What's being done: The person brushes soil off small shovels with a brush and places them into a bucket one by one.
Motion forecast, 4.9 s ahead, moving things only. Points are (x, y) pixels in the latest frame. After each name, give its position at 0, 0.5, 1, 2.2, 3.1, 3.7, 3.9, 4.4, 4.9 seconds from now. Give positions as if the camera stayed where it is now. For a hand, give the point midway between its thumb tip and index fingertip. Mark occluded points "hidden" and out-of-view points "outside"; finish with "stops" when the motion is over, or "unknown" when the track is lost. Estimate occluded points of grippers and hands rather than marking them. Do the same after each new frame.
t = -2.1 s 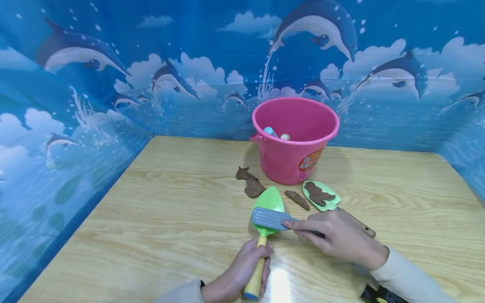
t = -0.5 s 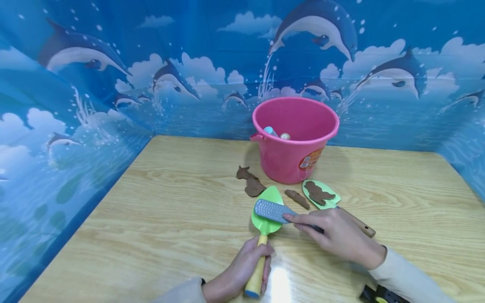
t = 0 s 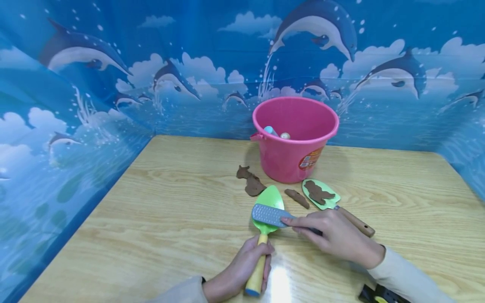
green shovel with yellow handle: (264, 230) (265, 230) (265, 230) (265, 231) (250, 189) (263, 220) (271, 228) (272, 236) (271, 235)
gray-blue brush: (284, 219) (283, 221) (288, 212) (287, 216) (339, 204) (317, 204) (294, 221) (315, 190) (300, 208)
left hand: (274, 252) (274, 251) (274, 251) (274, 253) (260, 212) (274, 232) (280, 245) (280, 255) (280, 253)
right hand: (291, 228) (290, 229) (292, 220) (294, 219) (344, 214) (323, 214) (304, 227) (319, 202) (307, 217)

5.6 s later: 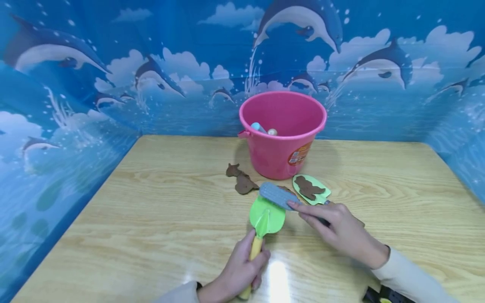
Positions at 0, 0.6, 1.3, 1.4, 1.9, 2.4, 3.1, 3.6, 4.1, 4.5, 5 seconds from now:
green shovel with yellow handle: (260, 233) (260, 232) (258, 225) (255, 215) (264, 146) (282, 114) (277, 123) (273, 130) stops
gray-blue brush: (291, 203) (287, 208) (312, 197) (322, 202) (340, 225) (344, 233) (340, 239) (338, 244) (336, 258) stops
light green shovel with wooden handle: (326, 200) (326, 200) (326, 200) (326, 200) (326, 200) (326, 200) (326, 200) (326, 200) (325, 197) (317, 202) (292, 208)
left hand: (269, 253) (269, 251) (266, 244) (264, 234) (269, 156) (277, 123) (281, 127) (308, 140) (338, 210) (323, 220) (287, 217)
right hand: (296, 212) (293, 218) (317, 209) (328, 212) (348, 234) (350, 243) (346, 249) (344, 252) (343, 267) stops

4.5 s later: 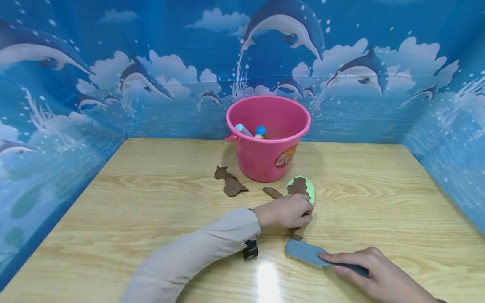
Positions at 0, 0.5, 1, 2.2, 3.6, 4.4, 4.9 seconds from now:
gray-blue brush: (321, 257) (321, 255) (310, 224) (298, 210) (298, 212) (290, 224) (290, 226)
light green shovel with wooden handle: (302, 201) (279, 208) (261, 237) (255, 238) stops
flat brown clay patch: (298, 187) (291, 196) (270, 217) (264, 219) (264, 220) (264, 224) (265, 228)
narrow brown clay strip: (273, 193) (268, 190) (263, 191) stops
left hand: (309, 219) (275, 217) (264, 247) (260, 247) stops
right hand: (327, 264) (328, 262) (319, 234) (304, 224) (304, 223) (300, 231) (299, 232)

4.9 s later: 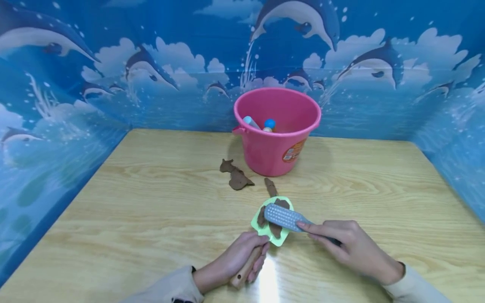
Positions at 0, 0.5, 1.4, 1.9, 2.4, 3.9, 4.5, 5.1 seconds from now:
gray-blue brush: (299, 222) (308, 206) (298, 229) (306, 213) (302, 222) (307, 213) (320, 200) (308, 215)
flat brown clay patch: (274, 224) (273, 216) (270, 210) (273, 218) (275, 225) (278, 221) (280, 214) (278, 220)
right hand: (308, 229) (312, 220) (308, 234) (313, 225) (309, 234) (314, 226) (323, 217) (317, 225)

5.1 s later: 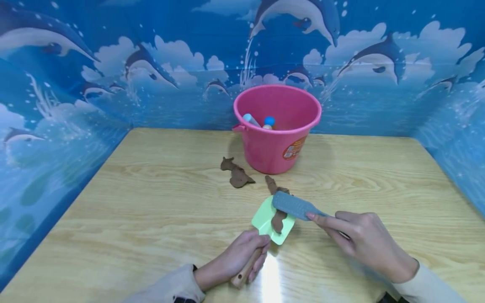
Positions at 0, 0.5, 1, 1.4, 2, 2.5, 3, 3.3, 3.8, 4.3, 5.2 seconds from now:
gray-blue brush: (308, 212) (307, 212) (315, 200) (319, 198) (308, 216) (314, 205) (328, 194) (311, 212) (313, 206) (323, 194) (312, 211)
flat brown clay patch: (279, 218) (281, 220) (284, 215) (285, 215) (282, 223) (284, 216) (289, 213) (280, 219) (283, 218) (288, 214) (279, 219)
right hand: (317, 223) (316, 224) (323, 213) (324, 211) (319, 226) (322, 219) (332, 207) (322, 225) (321, 220) (330, 215) (320, 227)

